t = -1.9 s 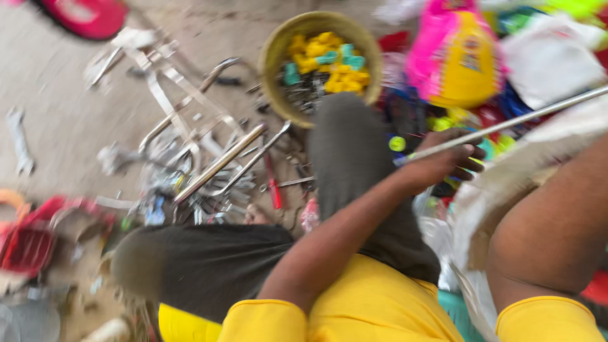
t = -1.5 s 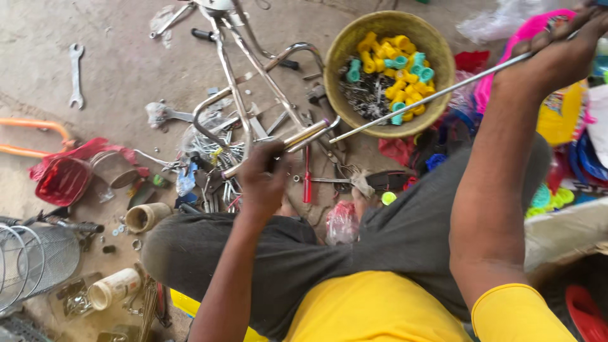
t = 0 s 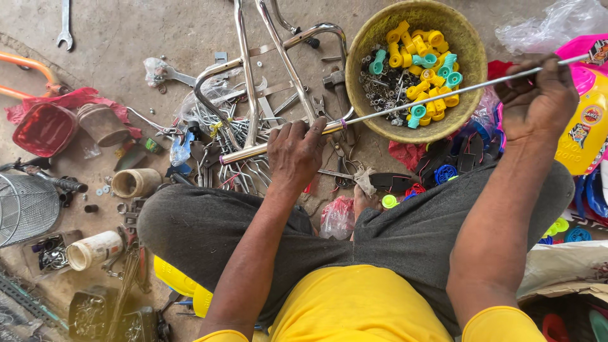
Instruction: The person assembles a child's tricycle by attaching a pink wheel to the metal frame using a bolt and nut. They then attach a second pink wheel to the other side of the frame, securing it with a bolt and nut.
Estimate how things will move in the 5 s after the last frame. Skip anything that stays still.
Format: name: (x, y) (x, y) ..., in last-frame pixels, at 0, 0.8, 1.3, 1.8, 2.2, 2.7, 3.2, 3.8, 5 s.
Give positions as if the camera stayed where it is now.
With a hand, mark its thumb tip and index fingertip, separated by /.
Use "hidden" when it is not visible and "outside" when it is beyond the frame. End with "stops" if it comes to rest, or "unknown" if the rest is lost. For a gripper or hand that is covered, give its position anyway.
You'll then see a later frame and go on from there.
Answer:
chrome tricycle frame: (268, 59) (242, 58) (235, 56) (233, 53) (234, 53) (234, 58) (229, 51) (228, 51) (238, 51)
long steel axle rod: (465, 89) (398, 117) (401, 123) (393, 130) (354, 139) (309, 134) (272, 139) (258, 146) (261, 137)
left hand: (326, 137)/(323, 119) (287, 145)/(276, 133) (277, 134)/(268, 134) (272, 129)/(266, 125) (273, 121)/(272, 120) (280, 130)/(281, 126) (154, 143)/(157, 138) (127, 138)/(130, 130) (152, 145)/(158, 135)
right hand: (557, 60)/(545, 61) (473, 102)/(473, 103) (488, 124)/(477, 112) (462, 136)/(458, 124) (418, 143)/(409, 136) (365, 134)/(361, 126) (324, 143)/(326, 139) (301, 152)/(304, 150) (296, 140)/(303, 142)

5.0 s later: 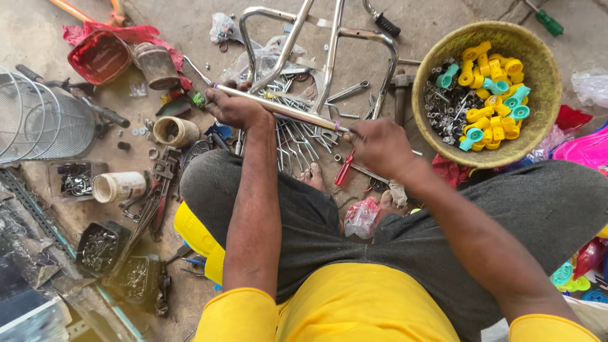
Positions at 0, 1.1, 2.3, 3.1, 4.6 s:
chrome tricycle frame: (318, 27) (357, 13) (435, 43) (439, 39) (393, 38)
long steel axle rod: (318, 121) (465, 93) outside outside (545, 140)
left hand: (207, 93)/(215, 84) (336, 106)/(323, 83) (602, 110)/(570, 93) outside/(588, 72) (445, 131)/(444, 131)
right hand: (353, 136)/(357, 140) (512, 99)/(520, 92) outside outside outside

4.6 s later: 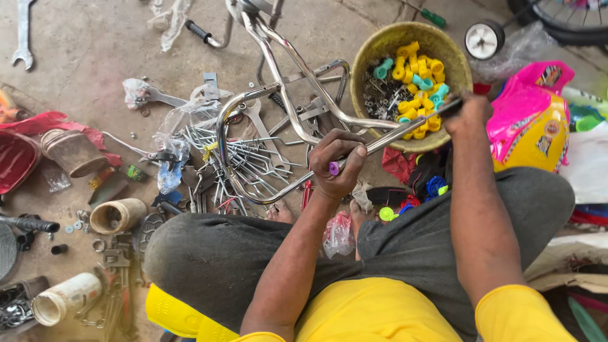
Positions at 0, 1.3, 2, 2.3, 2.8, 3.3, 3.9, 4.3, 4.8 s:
chrome tricycle frame: (295, 81) (313, 67) (320, 67) (320, 64) (320, 64) (323, 66) (323, 64) (326, 65) (328, 65)
long steel axle rod: (418, 122) (456, 109) (459, 101) (463, 98) (460, 94) (465, 96) (465, 92) (470, 95) (464, 93)
left hand: (363, 146)/(361, 147) (408, 99)/(394, 112) (424, 96)/(408, 109) (424, 95)/(408, 104) (429, 93)/(413, 102) (433, 95)/(415, 103) (436, 94)/(420, 98) (438, 94)/(419, 103) (446, 97)/(428, 105)
right hand: (463, 89)/(457, 89) (452, 106)/(451, 92) (449, 93)/(451, 88) (451, 93)/(455, 87) (449, 91)/(452, 83) (452, 99)/(455, 88) (454, 94)/(457, 85) (461, 92)/(463, 83) (452, 90)/(453, 82)

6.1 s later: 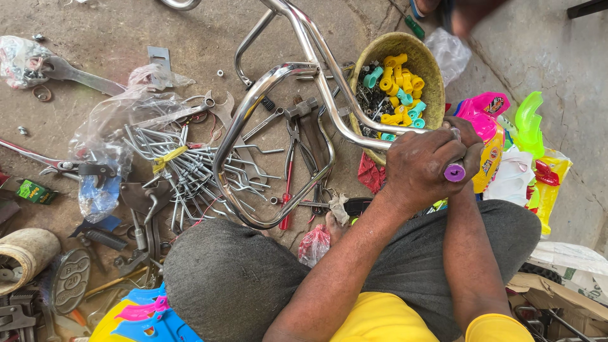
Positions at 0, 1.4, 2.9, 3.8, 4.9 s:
chrome tricycle frame: (323, 68) (320, 64) (313, 63) (184, 60) (179, 81)
long steel axle rod: (455, 133) hidden hidden (277, 170) (206, 190)
left hand: (477, 158)/(459, 158) (469, 161)/(454, 154) (458, 150)/(443, 148) (195, 171)/(194, 179) outside/(57, 201)
right hand: (448, 128)/(445, 123) (438, 126)/(441, 118) (426, 129)/(433, 116) (355, 160)/(349, 153) (304, 182)/(298, 169)

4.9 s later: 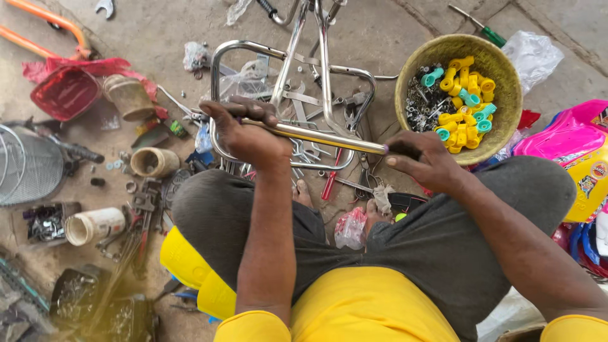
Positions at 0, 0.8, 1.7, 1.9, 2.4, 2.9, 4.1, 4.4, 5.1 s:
chrome tricycle frame: (306, 61) (294, 100) (277, 62) (261, 56) (270, 34) (252, 59) (298, 52) (294, 38) (295, 67)
long steel axle rod: (309, 135) (284, 182) (279, 178) (279, 152) (272, 137) (279, 138) (297, 152) (288, 149) (284, 148)
left hand: (198, 112)/(239, 113) (205, 169)/(168, 184) outside outside (299, 104)/(288, 81) (246, 158)/(214, 144) (341, 152)/(346, 124) (359, 155)/(361, 122) (392, 130)/(394, 104)
right hand: (389, 157)/(387, 148) (352, 182)/(353, 169) (334, 177)/(325, 161) (326, 150)/(319, 134) (334, 136)/(334, 117) (364, 125)/(361, 110) (468, 116)/(469, 103) (420, 127)/(418, 118) (467, 121)/(469, 105)

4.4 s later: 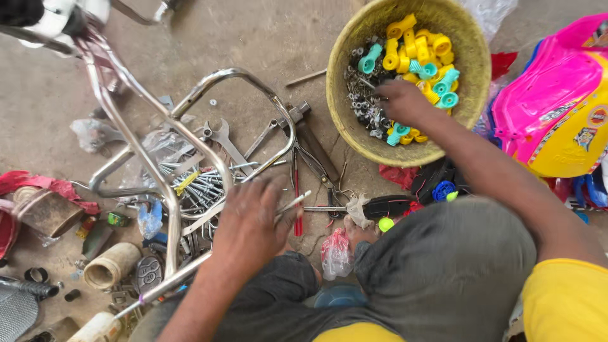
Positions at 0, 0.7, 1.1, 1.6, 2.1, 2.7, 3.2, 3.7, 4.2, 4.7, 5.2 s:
chrome tricycle frame: (154, 131) (155, 188) (181, 157) (176, 111) (170, 107) (158, 132) (162, 192) (140, 154) (148, 143) (159, 137) (164, 129)
long steel axle rod: (211, 255) (200, 264) (215, 237) (219, 215) (213, 226) (240, 208) (218, 264) (205, 222) (210, 216) (209, 216) (211, 208)
small metal nut: hidden hidden hidden hidden hidden hidden hidden (310, 141) (304, 148) (298, 153) (295, 155)
left hand: (299, 211)/(285, 175) (313, 186)/(299, 159) (299, 180)/(282, 159) (306, 171)/(300, 154) (310, 184)/(303, 159) (319, 173)/(304, 155) (231, 186)/(230, 170) (271, 188)/(269, 173) (272, 187)/(270, 166) (282, 184)/(267, 159) (285, 169)/(279, 160)
right hand: (378, 104)/(372, 93) (424, 81)/(420, 61) (395, 88)/(394, 77) (375, 95)/(370, 87) (349, 79)/(346, 59) (386, 73)/(397, 73) outside (318, 134)/(314, 127) (303, 152)/(303, 141) (301, 141)/(296, 147) (299, 145)/(293, 153)

